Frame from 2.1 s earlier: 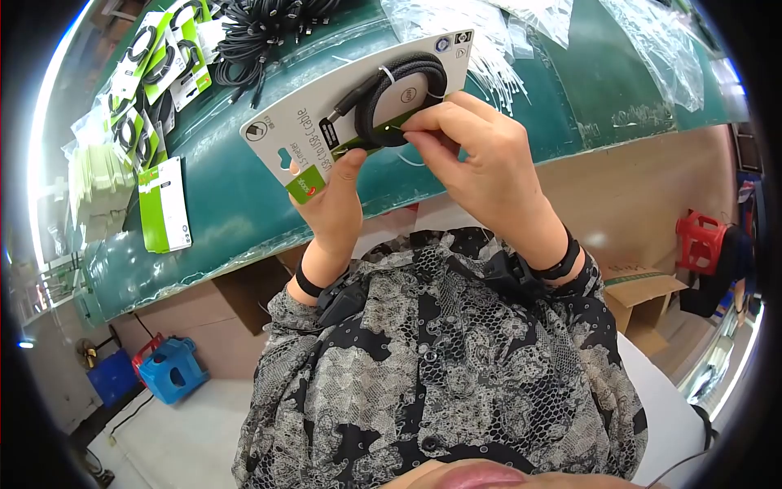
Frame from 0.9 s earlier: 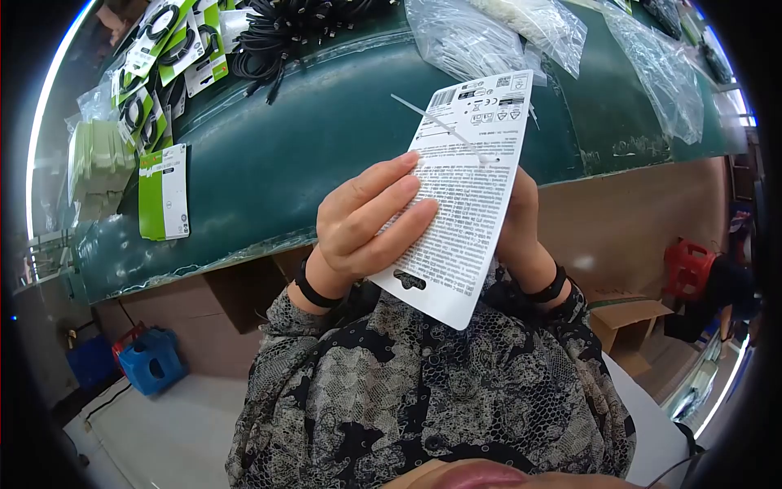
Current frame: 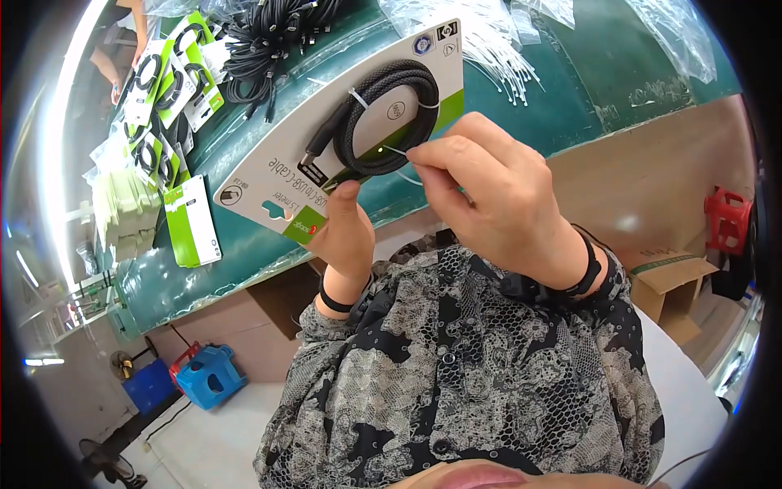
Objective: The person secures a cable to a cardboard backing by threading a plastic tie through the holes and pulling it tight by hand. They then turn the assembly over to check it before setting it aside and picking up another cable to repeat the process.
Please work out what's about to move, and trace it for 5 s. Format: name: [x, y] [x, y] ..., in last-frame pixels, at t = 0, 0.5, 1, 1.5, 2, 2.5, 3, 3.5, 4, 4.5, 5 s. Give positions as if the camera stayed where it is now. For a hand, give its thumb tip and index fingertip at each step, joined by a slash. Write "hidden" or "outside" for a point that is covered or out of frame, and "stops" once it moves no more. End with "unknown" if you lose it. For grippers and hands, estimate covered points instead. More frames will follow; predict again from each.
green and white backing card with coiled black cable: [352, 132] [351, 127] [361, 118] [361, 123] [361, 131] [363, 133] [365, 135] [373, 140] [397, 151] [404, 183] [419, 137]
white plastic zip tie: [404, 164] [402, 166] [405, 161] [402, 167] [405, 167] [405, 166] [406, 163] [409, 167] [380, 153] [431, 221] [427, 187]
left hand: [354, 181]/[289, 160] [350, 174]/[285, 151] [338, 167]/[305, 135] [344, 169]/[298, 140] [359, 173]/[311, 148] unknown
right hand: [431, 160]/[426, 152] [427, 158]/[422, 150] [435, 147]/[433, 141] [432, 156]/[429, 153] [434, 156]/[435, 152] [429, 158]/[430, 154] [431, 162]/[435, 157] [429, 157]/[430, 150] [422, 162]/[419, 152] [483, 122]/[477, 69] [461, 166]/[444, 119]

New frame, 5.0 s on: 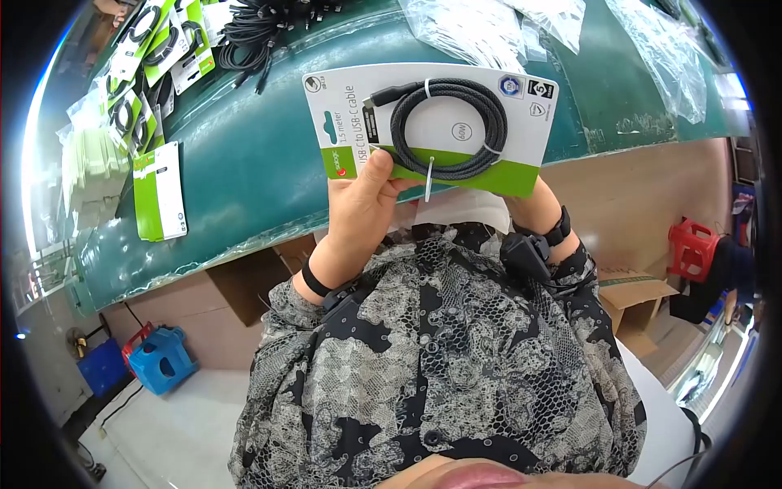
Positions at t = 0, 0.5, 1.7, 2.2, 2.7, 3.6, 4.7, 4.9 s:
green and white backing card with coiled black cable: [430, 128] [426, 116] [403, 107] [428, 128] [376, 91] [392, 84] [373, 87] [383, 91]
white plastic zip tie: [429, 178] [434, 155] [404, 136] [419, 159] hidden hidden [351, 110] [354, 104]
left hand: [377, 151]/[387, 119] [383, 146]/[393, 118] [404, 145]/[402, 125] [414, 164]/[416, 137] [373, 120]/[366, 91] [397, 106]/[364, 85] [380, 125]/[374, 104] [380, 122]/[377, 101]
right hand: [466, 163]/[455, 115] [451, 143]/[449, 117] [429, 148]/[423, 133] [441, 142]/[438, 115] [466, 99]/[462, 67] [441, 117]/[445, 82] [475, 51]/[481, 47] [496, 52]/[500, 50]

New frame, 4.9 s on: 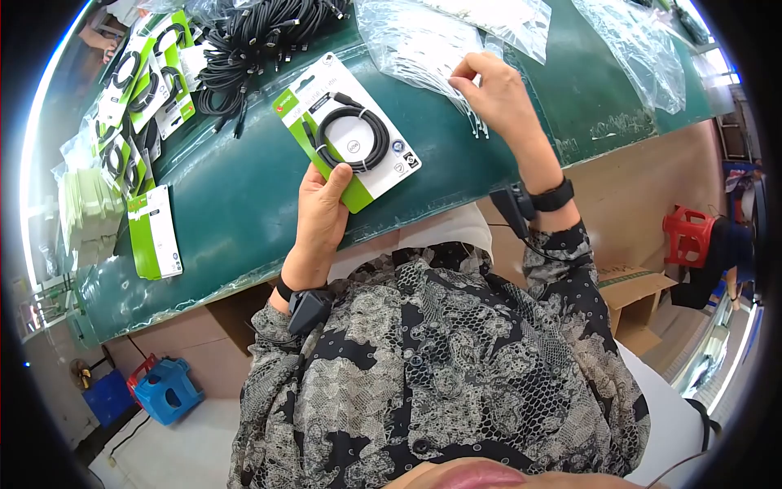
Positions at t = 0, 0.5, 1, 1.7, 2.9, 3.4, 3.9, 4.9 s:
green and white backing card with coiled black cable: [347, 132] [341, 100] [347, 100] [332, 100] [325, 98] [346, 94] [364, 117] [462, 224]
white plastic zip tie: [321, 148] [318, 128] [388, 116] [376, 119] [315, 137] [345, 133] [357, 141] hidden
white plastic zip tie: [447, 78] [457, 109] [399, 134] [359, 138] [396, 170] [402, 180] [398, 190] hidden
left hand: [346, 164]/[343, 142] [349, 138]/[347, 112] [331, 127]/[353, 123] [326, 136]/[340, 127] [358, 145]/[343, 120] [377, 164]/[355, 127] [372, 172]/[367, 142] [395, 208]/[393, 188]
right hand: [455, 78]/[460, 75] [470, 105]/[468, 105] [428, 141]/[426, 136] [393, 140]/[392, 137] [436, 141]/[427, 129] [410, 154]/[395, 142] [413, 171]/[393, 164] [461, 197]/[437, 158]

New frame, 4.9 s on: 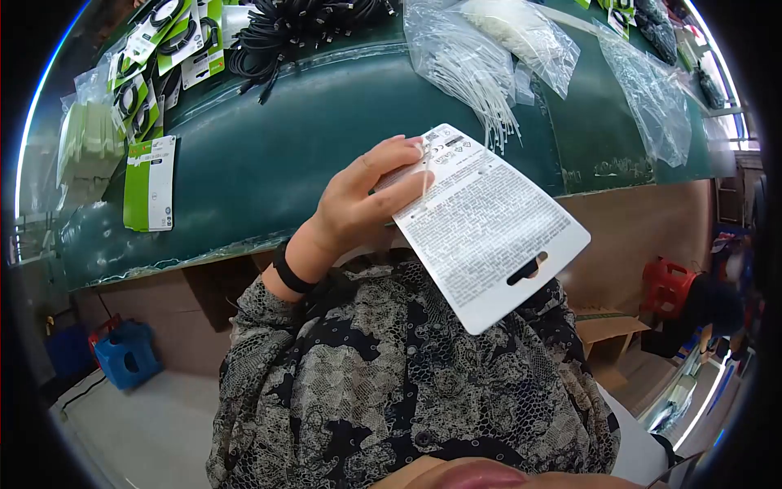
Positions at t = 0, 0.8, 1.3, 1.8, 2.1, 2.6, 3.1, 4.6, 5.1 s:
green and white backing card with coiled black cable: [479, 222] [486, 230] [421, 106] [393, 108] [395, 111] [407, 110] [405, 107] [494, 205] [428, 120]
white plastic zip tie: hidden [435, 196] [401, 163] [373, 137] [377, 141] [388, 151] [388, 152] [411, 153] [374, 109]
white plastic zip tie: hidden hidden [438, 177] [432, 180] [421, 176] [419, 178] [420, 180] hidden [425, 185]
left hand: [419, 197]/[427, 175] [427, 198]/[433, 179] [411, 186]/[410, 156] [401, 167]/[391, 135] [400, 169]/[390, 141] [405, 175]/[395, 154] [405, 179]/[394, 159] [418, 192]/[422, 173] [401, 192]/[399, 161]
right hand: [482, 198]/[463, 160] [496, 240]/[477, 225] [490, 195]/[492, 152] [451, 164]/[449, 158] [445, 170]/[441, 162] [439, 174]/[433, 165] [438, 177]/[435, 169] [452, 222]/[454, 201] [453, 192]/[462, 152]

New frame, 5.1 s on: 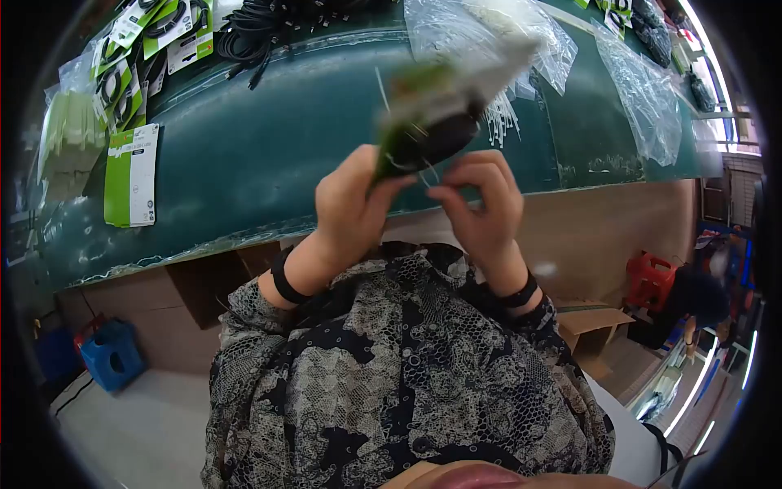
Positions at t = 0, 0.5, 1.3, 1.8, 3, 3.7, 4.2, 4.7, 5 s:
green and white backing card with coiled black cable: [440, 110] [429, 121] [396, 102] [405, 102] [390, 118] [382, 107] [383, 109] [392, 122] [383, 116]
white plastic zip tie: [382, 95] [387, 127] [368, 126] [381, 147] [350, 149] [351, 151] [359, 156] [359, 145] [351, 135]
white plastic zip tie: [430, 177] [423, 189] [414, 157] [425, 161] hidden [394, 163] [406, 165] [401, 174] [392, 165]
left hand: [408, 184]/[408, 151] [403, 167]/[408, 134] [397, 162]/[388, 128] [406, 173]/[396, 138] [394, 180]/[377, 142] [383, 169]/[368, 136] [390, 171]/[376, 137] [387, 166]/[383, 138] [384, 161]/[377, 133]
right hand: [459, 185]/[470, 144] [432, 159]/[445, 127] [450, 143]/[468, 119] [423, 156]/[457, 106] [417, 171]/[410, 146] [443, 146]/[467, 106] [420, 154]/[440, 111] [412, 172]/[406, 152] [403, 158]/[399, 141]

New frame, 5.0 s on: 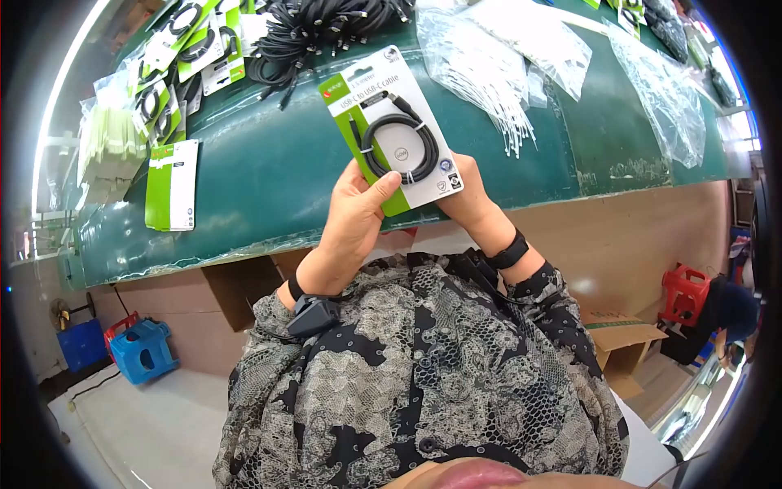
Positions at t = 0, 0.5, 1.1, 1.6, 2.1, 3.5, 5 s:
green and white backing card with coiled black cable: [391, 132] [316, 119] [182, 23] [182, 23] [182, 23] [182, 23] hidden
coiled black cable: hidden hidden [283, 74] [284, 84] [310, 132] [318, 151] [381, 131]
empty green and white backing card: hidden hidden hidden [221, 104] [236, 128] [167, 187] [178, 183]
left hand: [396, 173]/[392, 148] [300, 136]/[303, 124] [263, 67]/[260, 62] [265, 103]/[271, 94] [250, 153]/[246, 123] [310, 134]/[302, 126] [204, 180]/[164, 172]
right hand: [418, 170]/[414, 155] [421, 139]/[415, 137] [424, 147]/[419, 145] [425, 147]/[420, 145] [416, 144]/[412, 144] [419, 145]/[414, 141] [390, 155]/[397, 140]

